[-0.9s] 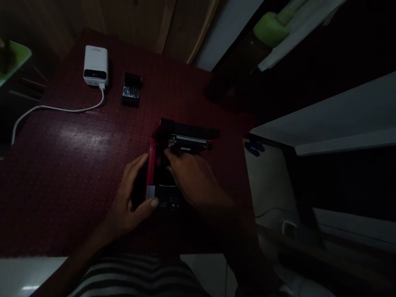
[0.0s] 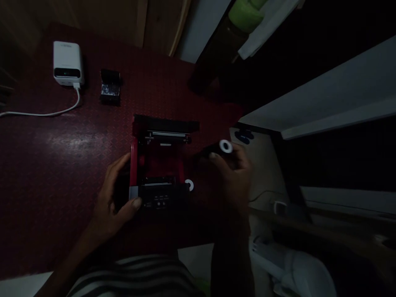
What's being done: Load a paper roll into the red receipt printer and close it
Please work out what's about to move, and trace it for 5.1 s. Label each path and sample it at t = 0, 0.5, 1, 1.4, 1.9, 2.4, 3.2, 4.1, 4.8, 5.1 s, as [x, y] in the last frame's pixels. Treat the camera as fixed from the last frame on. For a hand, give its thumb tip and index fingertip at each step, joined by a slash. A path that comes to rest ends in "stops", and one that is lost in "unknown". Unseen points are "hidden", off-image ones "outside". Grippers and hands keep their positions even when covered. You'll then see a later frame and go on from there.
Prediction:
black hinged lid of the red receipt printer: [165, 129] [165, 129] [165, 129] [165, 129] [165, 129] [165, 129] [159, 155] [157, 159] [157, 159] [164, 132]
black paper roll with white ends: [216, 151] [194, 153] stops
black paper roll with white ends: [188, 186] [188, 186] [211, 186] [162, 165] [161, 164] [157, 166] hidden hidden hidden [157, 167]
left hand: [143, 194]/[131, 153] [142, 193]/[131, 153] [143, 193]/[131, 154] [143, 195]/[132, 155] [142, 195]/[131, 155] [141, 195]/[131, 156] [141, 161]/[129, 138] [136, 186]/[130, 156] [133, 181]/[127, 153] [134, 181]/[129, 153]
right hand: [207, 154]/[215, 146] [196, 169]/[201, 156] [205, 191]/[200, 176] [161, 167]/[150, 163] [155, 164]/[145, 162] [155, 179]/[146, 185] [168, 195]/[159, 198] [181, 200]/[184, 179] [174, 203]/[177, 179] [176, 199]/[177, 177]

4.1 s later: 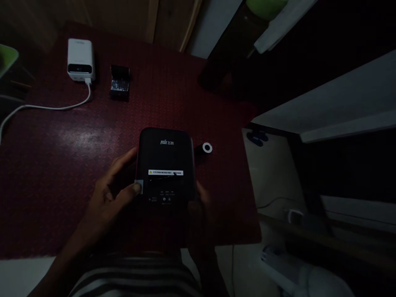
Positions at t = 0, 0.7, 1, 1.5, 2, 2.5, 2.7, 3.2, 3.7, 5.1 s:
black hinged lid of the red receipt printer: [165, 154] [165, 154] [172, 126] [172, 120] stops
black paper roll with white ends: [203, 150] [203, 150] [203, 150] [203, 150] [203, 150] [203, 150] [203, 150] [203, 150] [203, 150] [168, 159]
black paper roll with white ends: hidden hidden [163, 162] [162, 163] [166, 158] [239, 195] [211, 187] [200, 186] [196, 187] hidden
right hand: [187, 198]/[191, 177] [180, 200]/[184, 176] [182, 197]/[184, 174] [167, 169]/[154, 159] [160, 158]/[151, 156] [218, 194]/[221, 180] [207, 191]/[210, 179] [199, 191]/[197, 181] [214, 171]/[216, 156] [167, 159]/[148, 156]

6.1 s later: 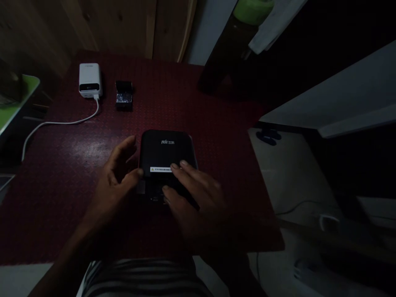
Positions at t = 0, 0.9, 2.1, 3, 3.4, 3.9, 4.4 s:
black hinged lid of the red receipt printer: [167, 153] [172, 123] stops
black paper roll with white ends: hidden hidden [169, 159] [167, 166] [244, 148] [203, 153] [203, 152]
left hand: [144, 164]/[136, 138] [145, 181]/[140, 154] [150, 190]/[140, 156] stops
right hand: [172, 194]/[163, 191] [184, 202]/[203, 176] [167, 158]/[156, 157] [174, 170]/[164, 165] [231, 152]/[244, 142] [199, 158]/[204, 147] [205, 192]/[201, 179]

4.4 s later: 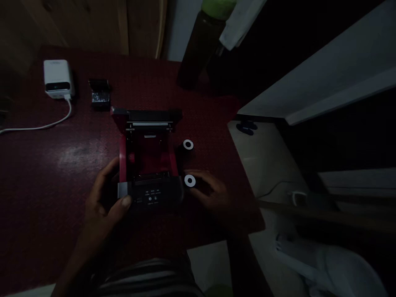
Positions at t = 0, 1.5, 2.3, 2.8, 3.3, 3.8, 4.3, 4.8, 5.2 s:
black hinged lid of the red receipt printer: [147, 120] [147, 120] [148, 153] [149, 154] [150, 155] [151, 140] [147, 120] stops
black paper roll with white ends: [187, 181] [147, 160] hidden hidden hidden hidden [148, 162] [148, 159] [228, 170]
left hand: [132, 190]/[119, 159] [126, 191]/[118, 160] [130, 167]/[116, 141] [130, 172]/[122, 146] [128, 182]/[119, 155] [127, 179]/[118, 155] [133, 189]/[119, 156] stops
right hand: [191, 187]/[186, 175] [148, 173]/[139, 181] [161, 186]/[153, 191] [156, 191]/[154, 191] [172, 202]/[184, 175] [169, 204]/[180, 177] [162, 164]/[146, 158] [150, 164]/[139, 162] [223, 176]/[224, 162]

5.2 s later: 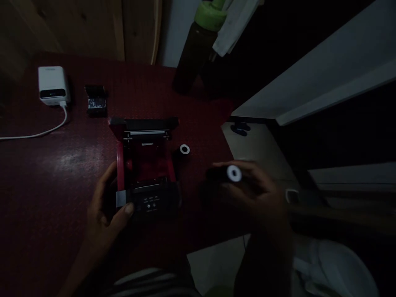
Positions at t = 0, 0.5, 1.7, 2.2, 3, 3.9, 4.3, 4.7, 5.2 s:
black hinged lid of the red receipt printer: [144, 129] [144, 129] [144, 129] [144, 129] [148, 146] [146, 161] [146, 161] [146, 153] [145, 129]
black paper roll with white ends: [181, 153] [181, 153] [147, 166] [149, 164] hidden hidden hidden hidden [144, 168]
black paper roll with white ends: [223, 175] [183, 181] hidden hidden hidden hidden [182, 182] stops
left hand: [134, 195]/[115, 162] [134, 194]/[117, 162] [134, 198]/[118, 164] [134, 199]/[118, 165] [118, 140]/[121, 144] [124, 189]/[118, 161] [124, 188]/[117, 161] [126, 186]/[119, 160] [126, 195]/[117, 162]
right hand: [219, 180]/[219, 167] [191, 188]/[185, 170] [147, 164]/[141, 167] [150, 165]/[136, 170] [156, 190]/[148, 192] [171, 195]/[159, 181] [183, 190]/[174, 176] [176, 183]/[174, 164] [151, 164]/[136, 164]

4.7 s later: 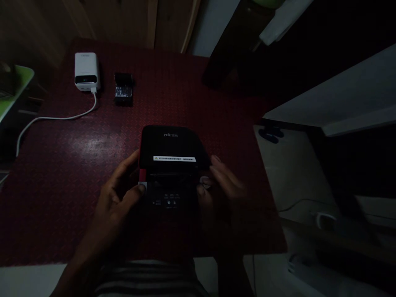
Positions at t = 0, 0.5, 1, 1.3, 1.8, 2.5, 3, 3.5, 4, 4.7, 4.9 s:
black hinged lid of the red receipt printer: [172, 147] [175, 121] [175, 121] [175, 121] [175, 121] [175, 121] [175, 121] [175, 121] [175, 121] [176, 122] [178, 137]
black paper roll with white ends: hidden [167, 162] [169, 162] [167, 159] [245, 143] [204, 152] stops
black paper roll with white ends: [204, 182] [204, 182] [204, 182] [204, 182] [204, 182] [204, 182] [232, 182] [168, 158] [169, 161] [169, 167] [169, 167]
left hand: [147, 179]/[141, 151] [147, 187]/[140, 152] [154, 192]/[140, 152] [154, 192]/[140, 152] [153, 189]/[139, 152] [154, 189]/[139, 151] [151, 191]/[138, 153] [152, 192]/[140, 153] [153, 192]/[141, 154] [138, 115]/[146, 106] [147, 112]/[152, 128]
right hand: [201, 184]/[204, 163] [174, 159]/[158, 157] [165, 165]/[155, 162] [167, 165]/[158, 159] [233, 145]/[250, 136] [210, 185]/[211, 170] [223, 188]/[208, 167] [170, 161]/[157, 159] [172, 164]/[150, 163] [179, 185]/[169, 198] [182, 188]/[172, 196]

